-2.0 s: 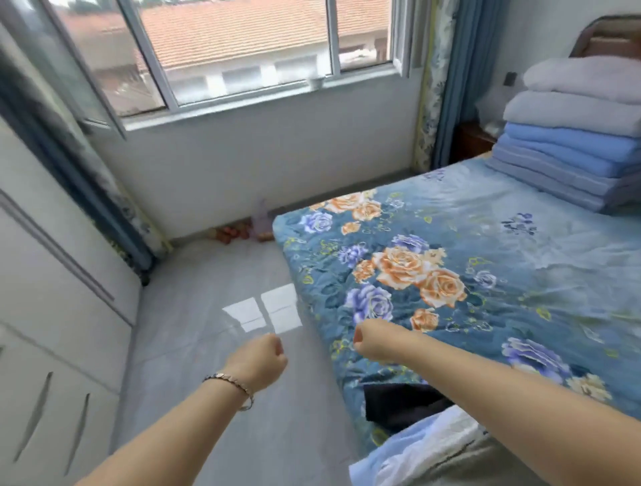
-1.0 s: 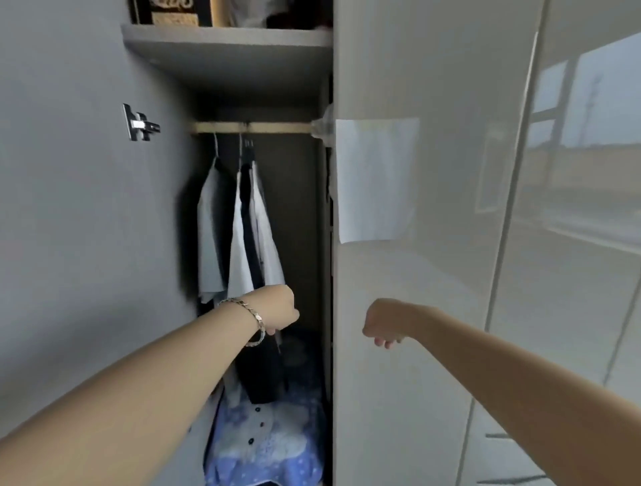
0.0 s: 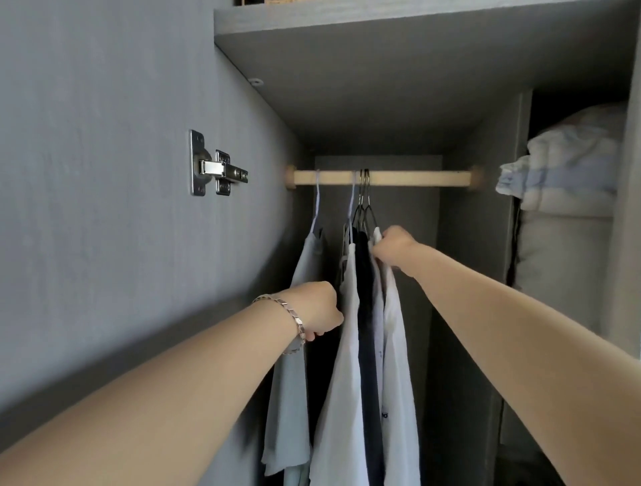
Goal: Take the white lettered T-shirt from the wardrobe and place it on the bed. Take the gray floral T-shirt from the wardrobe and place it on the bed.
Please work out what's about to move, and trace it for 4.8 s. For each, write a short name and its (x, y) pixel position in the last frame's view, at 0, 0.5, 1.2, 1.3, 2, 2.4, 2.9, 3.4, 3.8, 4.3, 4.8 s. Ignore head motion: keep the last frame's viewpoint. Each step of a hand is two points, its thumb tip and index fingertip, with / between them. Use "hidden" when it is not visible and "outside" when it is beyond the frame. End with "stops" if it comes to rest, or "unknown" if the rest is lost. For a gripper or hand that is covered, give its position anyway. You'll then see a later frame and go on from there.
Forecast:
white T-shirt with red lettering: (399, 376) (420, 365) outside outside hidden hidden hidden hidden hidden hidden hidden
left hand: (331, 312)/(327, 325) (320, 311)/(315, 320) (405, 443)/(398, 462) outside unknown
right hand: (372, 247)/(375, 250) (394, 212)/(392, 214) (561, 456)/outside outside unknown

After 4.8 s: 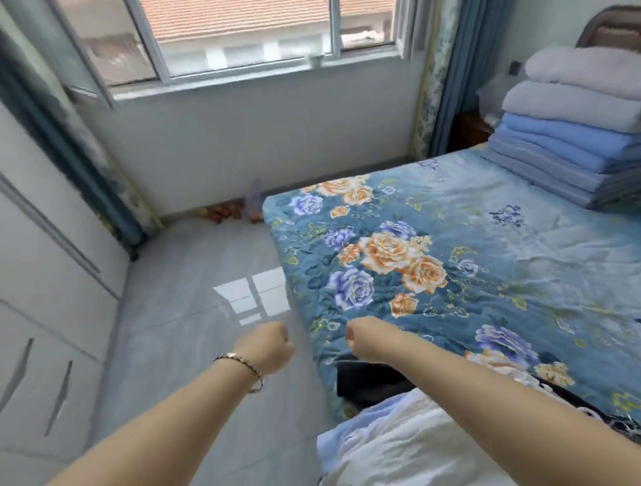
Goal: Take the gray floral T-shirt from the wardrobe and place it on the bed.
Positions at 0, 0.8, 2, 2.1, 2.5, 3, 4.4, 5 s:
right hand: (350, 338)/(350, 345) outside unknown

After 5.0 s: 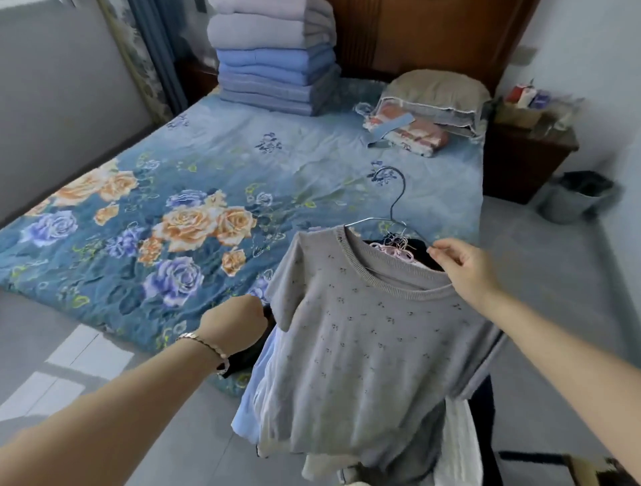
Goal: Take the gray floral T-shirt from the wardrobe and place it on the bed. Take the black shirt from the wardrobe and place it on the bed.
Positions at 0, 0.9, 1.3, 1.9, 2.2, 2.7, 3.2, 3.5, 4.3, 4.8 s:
gray floral T-shirt: (371, 351) (353, 351) stops
left hand: (254, 306)/(254, 316) (307, 270)/(313, 273) (214, 317)/(221, 322) unknown
right hand: (428, 251)/(423, 250) (385, 261)/(381, 264) (282, 276)/(282, 286) unknown

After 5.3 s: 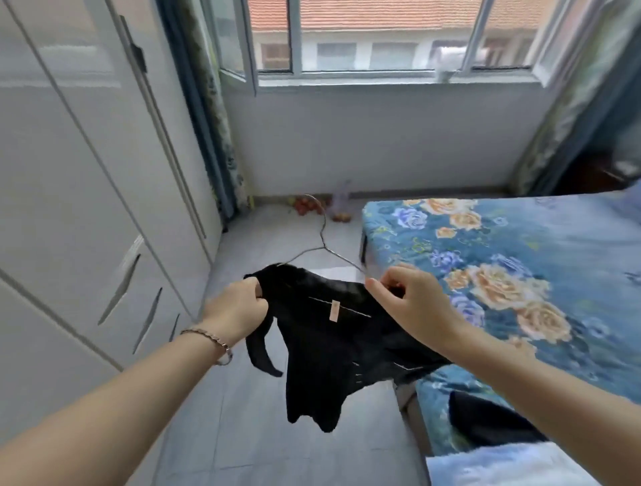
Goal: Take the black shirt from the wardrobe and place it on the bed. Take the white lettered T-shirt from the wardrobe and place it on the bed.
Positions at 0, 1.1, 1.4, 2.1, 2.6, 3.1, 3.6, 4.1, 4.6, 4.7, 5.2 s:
black button-up shirt: (335, 346) outside outside outside stops
left hand: (257, 296)/(262, 289) outside outside outside (466, 414)/(469, 419) outside unknown
right hand: (368, 279)/(392, 303) outside outside outside (544, 414)/(523, 412) (49, 461)/(74, 435) unknown

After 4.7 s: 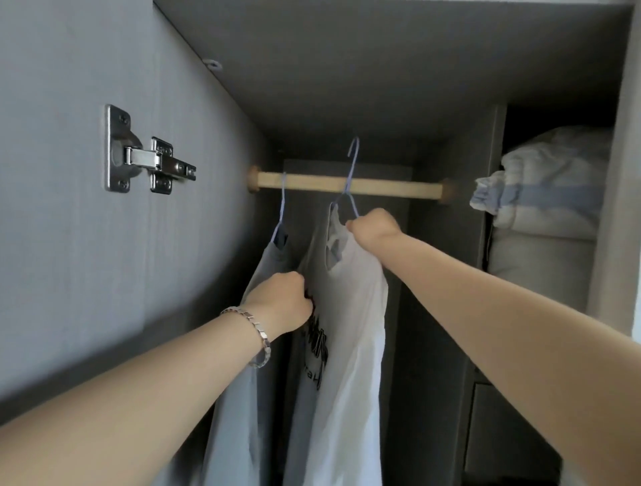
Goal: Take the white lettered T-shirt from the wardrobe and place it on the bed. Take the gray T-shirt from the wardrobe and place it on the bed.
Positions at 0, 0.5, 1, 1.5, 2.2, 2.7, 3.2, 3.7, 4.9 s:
white T-shirt with black lettering: (343, 356) outside hidden hidden hidden hidden hidden hidden hidden
left hand: (308, 294)/(303, 299) (353, 428)/(351, 444) unknown
right hand: (350, 222)/(352, 229) (502, 454)/outside unknown

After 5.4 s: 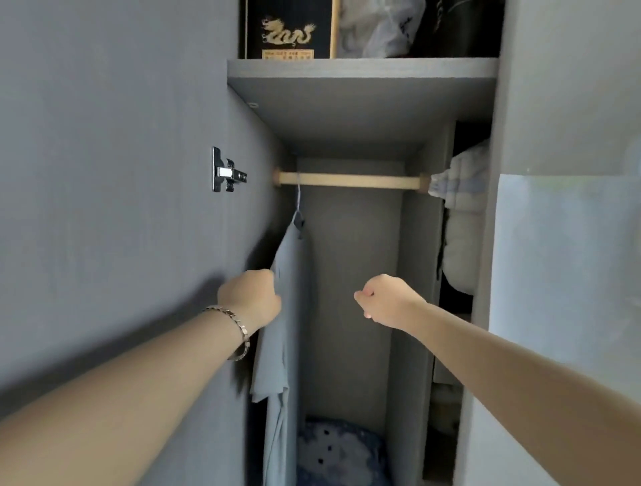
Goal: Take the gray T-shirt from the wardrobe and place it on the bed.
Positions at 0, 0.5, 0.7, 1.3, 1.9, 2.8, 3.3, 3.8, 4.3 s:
gray T-shirt with hang tag: (280, 346) (281, 314) (299, 312) (342, 331) outside hidden hidden hidden hidden
left hand: (268, 286)/(266, 286) (267, 257)/(267, 259) (262, 259)/(259, 261) (289, 285)/(287, 288) (452, 457)/(449, 463) unknown
right hand: (359, 289)/(366, 309) (280, 244)/(296, 232) (302, 229)/(301, 231) (330, 249)/(340, 265) outside unknown

